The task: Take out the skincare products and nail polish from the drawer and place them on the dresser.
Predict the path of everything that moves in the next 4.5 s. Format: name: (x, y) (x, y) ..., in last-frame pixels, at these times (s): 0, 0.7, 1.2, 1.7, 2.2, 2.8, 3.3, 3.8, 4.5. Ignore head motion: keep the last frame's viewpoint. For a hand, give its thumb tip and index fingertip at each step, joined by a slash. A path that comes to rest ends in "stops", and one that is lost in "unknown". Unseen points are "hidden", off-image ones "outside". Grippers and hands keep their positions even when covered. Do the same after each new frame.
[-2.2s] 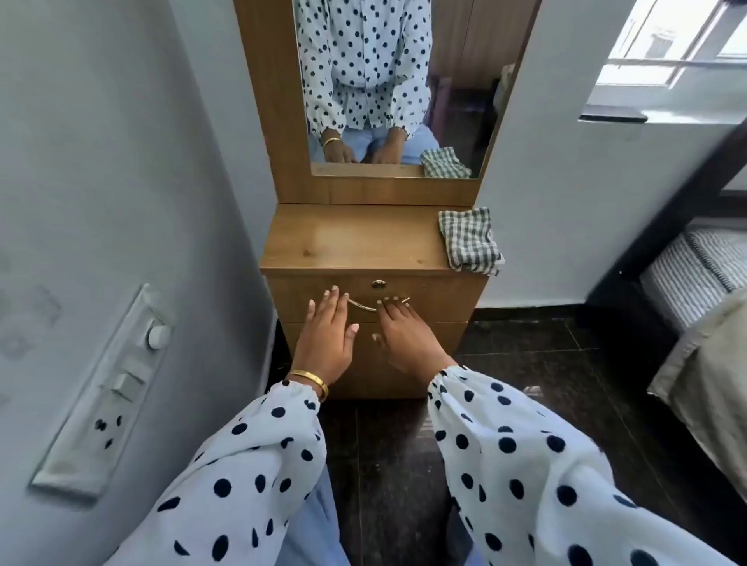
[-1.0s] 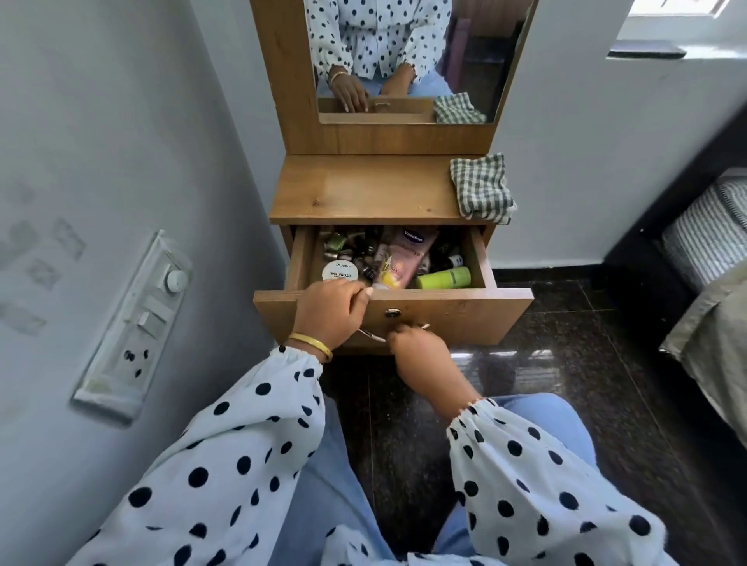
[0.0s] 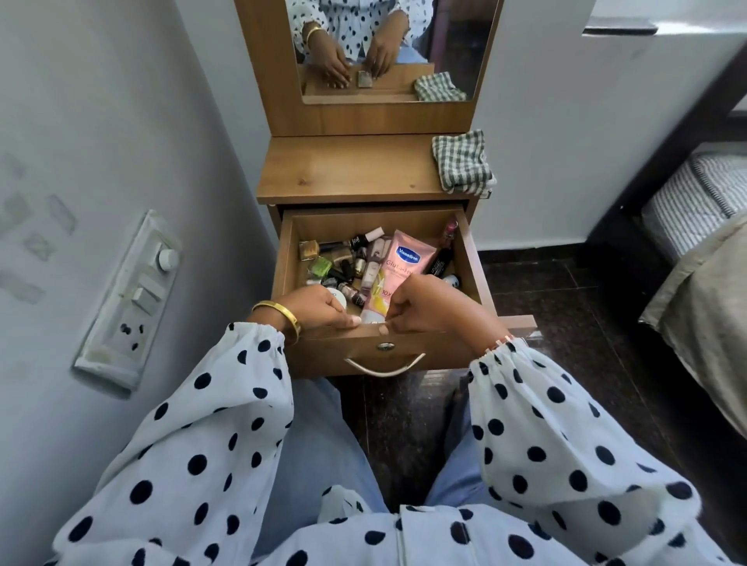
pink Vaseline lotion tube: (397, 273) (393, 268) (373, 242) (360, 252) (374, 266) (371, 271) (373, 269) (350, 230) (308, 178)
clear plastic box of pink nails: (375, 264) (375, 264) (375, 264) (375, 264) (402, 244) (404, 245) (410, 246) (408, 229) (365, 166)
left hand: (362, 316)/(351, 328) (383, 288)/(374, 278) (368, 255)/(362, 250) (356, 257)/(355, 262) (369, 269)/(366, 275) (365, 273)/(366, 284) (367, 270)/(368, 278) (337, 224)/(330, 226) (299, 165)/(293, 158)
right hand: (387, 322)/(397, 319) (401, 277)/(407, 285) (398, 257)/(395, 260) (412, 275)/(415, 272) (410, 268)/(416, 270) (417, 265)/(417, 264) (410, 264)/(412, 259) (431, 244)/(431, 240) (388, 182)/(388, 184)

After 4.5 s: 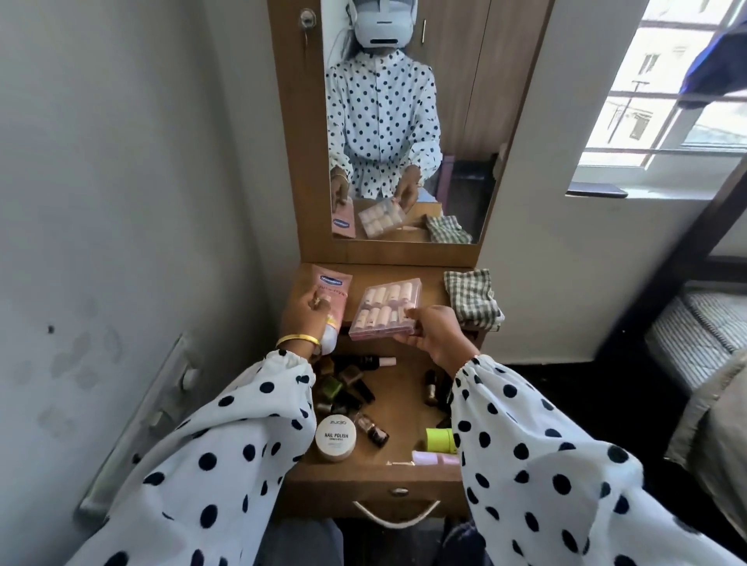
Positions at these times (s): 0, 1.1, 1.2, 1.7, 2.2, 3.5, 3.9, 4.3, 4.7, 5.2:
pink Vaseline lotion tube: (329, 303) (322, 285) (320, 283) stops
clear plastic box of pink nails: (386, 308) (366, 281) (364, 277) (361, 272) (371, 278) stops
round white nail polish remover jar: (335, 436) (335, 436) (335, 436) (335, 436) (335, 436) (350, 446) (354, 437) (357, 425) (368, 402) (376, 306)
lime green cylindrical bottle: (442, 440) (442, 440) (442, 440) (442, 440) (442, 440) (423, 431) (422, 437) (416, 412) (417, 396) (415, 299)
left hand: (325, 295)/(319, 287) (325, 304)/(322, 283) (320, 301)/(319, 278) (321, 299)/(316, 273) (340, 340)/(341, 323) (360, 443)/(336, 428) (364, 427)/(345, 422) (362, 411)/(346, 407) (359, 394)/(357, 388) (368, 306)/(360, 297)
right hand: (404, 315)/(403, 315) (383, 309)/(373, 286) (379, 300)/(374, 279) (386, 299)/(377, 265) (407, 359)/(399, 350) (415, 438)/(414, 422) (417, 438)/(413, 425) (412, 427)/(410, 398) (415, 395)/(420, 371) (411, 294)/(425, 276)

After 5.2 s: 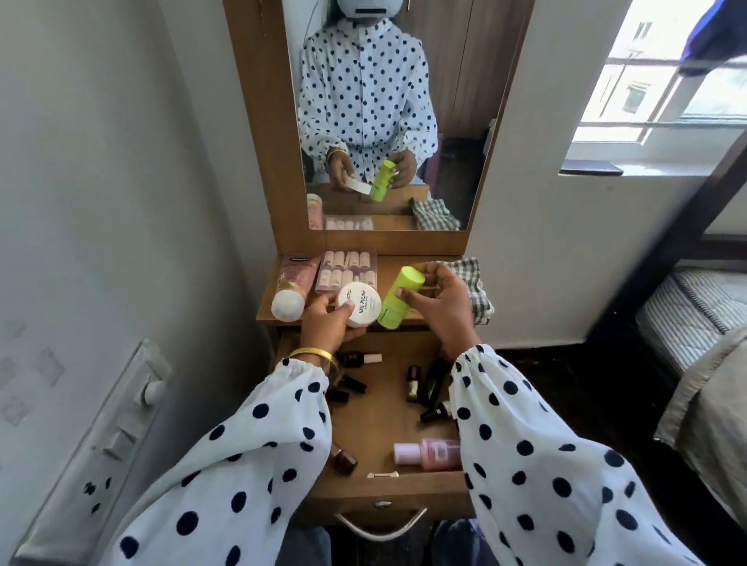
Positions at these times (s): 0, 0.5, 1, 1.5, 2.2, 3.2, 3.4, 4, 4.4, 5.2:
round white nail polish remover jar: (358, 305) (363, 263) (365, 257) (359, 249) stops
lime green cylindrical bottle: (400, 296) (403, 252) (394, 245) stops
pink bottle with pale cap: (430, 454) (430, 454) (430, 454) (430, 454) (430, 454) (392, 385) (383, 384) (343, 380) (336, 376) (366, 321)
dark nail polish with pale pink cap: (363, 358) (363, 358) (363, 358) (363, 358) (363, 358) (363, 358) (363, 358) (363, 358) (364, 366) (409, 292)
left hand: (350, 304)/(342, 294) (363, 263)/(351, 255) (358, 260)/(356, 248) (359, 266)/(360, 247) (364, 348)/(377, 343) (386, 401)/(381, 385) (384, 396)/(376, 382) (346, 381)/(341, 385) (336, 376)/(331, 376) (367, 318)/(353, 311)
right hand: (396, 292)/(412, 271) (398, 246)/(410, 231) (390, 245)/(402, 223) (388, 249)/(395, 237) (406, 335)/(404, 330) (393, 382)/(402, 371) (385, 379)/(390, 373) (382, 367)/(375, 358) (383, 368)/(381, 367) (415, 290)/(421, 294)

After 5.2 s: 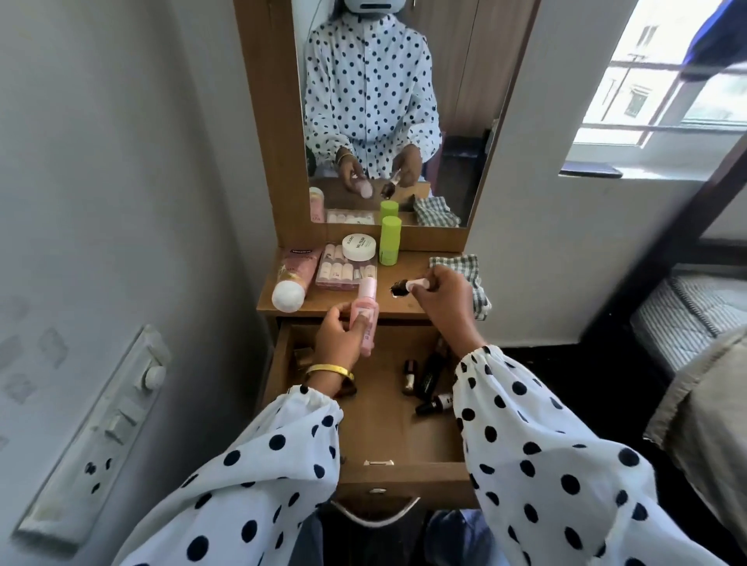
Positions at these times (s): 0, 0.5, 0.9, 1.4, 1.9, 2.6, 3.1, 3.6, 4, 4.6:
pink bottle with pale cap: (365, 313) (395, 288) (397, 283) (401, 273) stops
dark nail polish with pale pink cap: (409, 286) (416, 271) (410, 268) (410, 257) stops
beige nail polish with black cap: (337, 368) (337, 368) (337, 368) (337, 368) (337, 368) (337, 368) (337, 368) (330, 369) (309, 365) (307, 362)
left hand: (366, 310)/(352, 303) (402, 293)/(395, 279) (408, 301)/(398, 273) (411, 293)/(400, 272) (394, 289)/(396, 264) (303, 370)/(318, 359) (311, 377)/(323, 371) (324, 374)/(332, 347) (308, 370)/(305, 354) (310, 367)/(313, 357)
right hand: (414, 284)/(420, 287) (425, 269)/(426, 269) (419, 266)/(419, 262) (421, 254)/(418, 256) (423, 254)/(417, 255) (355, 374)/(353, 373) (352, 385)/(359, 385) (339, 360)/(336, 359) (351, 388)/(348, 379) (341, 367)/(342, 372)

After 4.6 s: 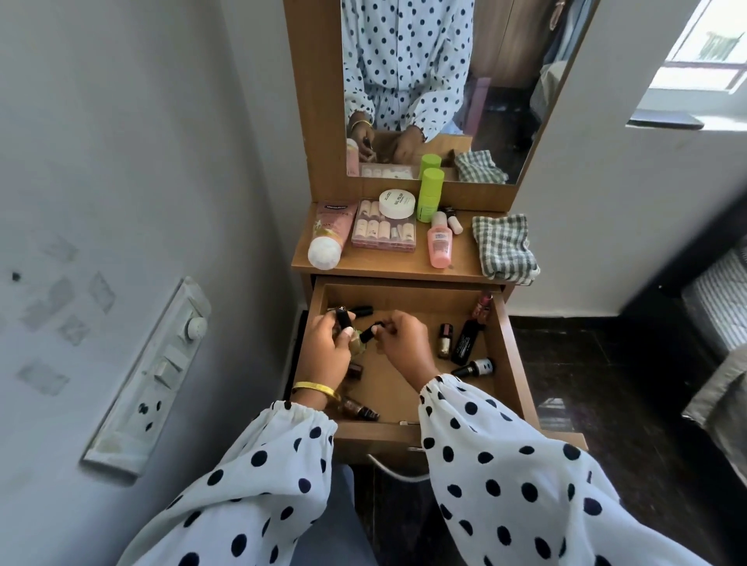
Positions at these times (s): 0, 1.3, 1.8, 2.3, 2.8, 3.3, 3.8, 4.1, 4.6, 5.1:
beige nail polish with black cap: (343, 322) (366, 199) stops
green nail polish with black cap: (363, 338) (386, 207) (385, 207) stops
orange nail polish with black cap: (354, 312) (354, 312) (354, 312) (354, 312) (354, 312) (352, 316) (365, 323) (377, 327) (376, 333) (375, 338)
small nail polish with dark maroon cap: (445, 341) (445, 341) (445, 341) (445, 341) (445, 341) (445, 341) (445, 341) (444, 339) (443, 336) (413, 344)
left hand: (347, 328)/(350, 317) (363, 201)/(369, 187) (364, 197)/(365, 167) (361, 227)/(366, 214) (338, 316)/(348, 304) (334, 316)/(344, 307) (347, 322)/(348, 304) (377, 333)/(376, 315) (381, 337)/(372, 318) (380, 342)/(374, 327)
right hand: (377, 329)/(379, 334) (390, 181)/(390, 184) (394, 189)/(392, 173) (399, 236)/(395, 231) (381, 326)/(369, 309) (372, 325)/(372, 317) (373, 314)/(374, 314) (386, 316)/(386, 313) (452, 338)/(450, 334) (424, 351)/(414, 333)

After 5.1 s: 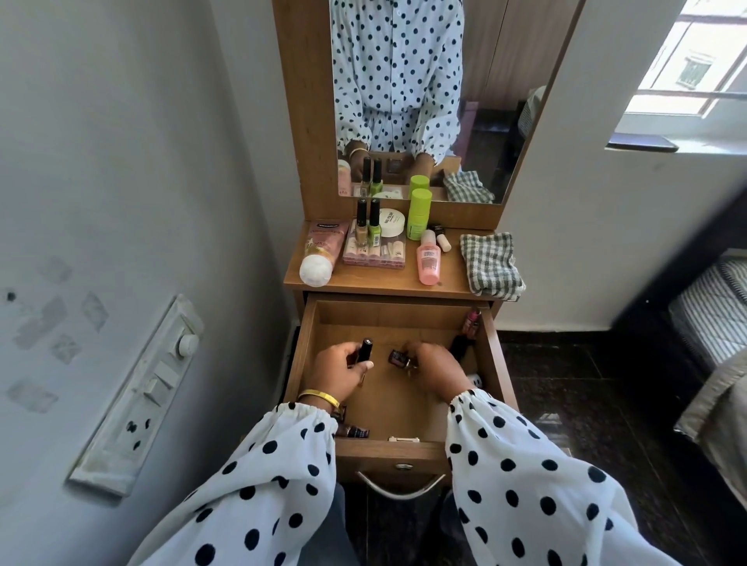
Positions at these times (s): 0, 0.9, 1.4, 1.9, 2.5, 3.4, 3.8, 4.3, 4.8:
orange nail polish with black cap: (363, 355) (394, 233) stops
small nail polish with dark maroon cap: (403, 361) (428, 228) (419, 230) (416, 233) stops
black nail polish with white label: (474, 380) (474, 380) (474, 380) (474, 380) (474, 380) (449, 388) (423, 370) (407, 359) (404, 354)
slim black cosmetic bottle: (459, 348) (459, 348) (459, 348) (459, 348) (459, 348) (459, 348) (459, 348) (467, 347) (438, 369)
left hand: (369, 359)/(363, 344) (401, 233)/(393, 222) (401, 231)/(397, 216) (397, 224)/(391, 199) (399, 278)/(404, 264) (402, 365)/(410, 365) (415, 381)/(412, 360) (406, 380)/(401, 359) (404, 372)/(393, 352)
right hand: (414, 367)/(404, 349) (424, 234)/(429, 215) (421, 236)/(416, 222) (421, 239)/(420, 218) (446, 293)/(443, 287) (453, 379)/(450, 375) (428, 367)/(433, 359) (461, 372)/(454, 365) (434, 365)/(439, 355)

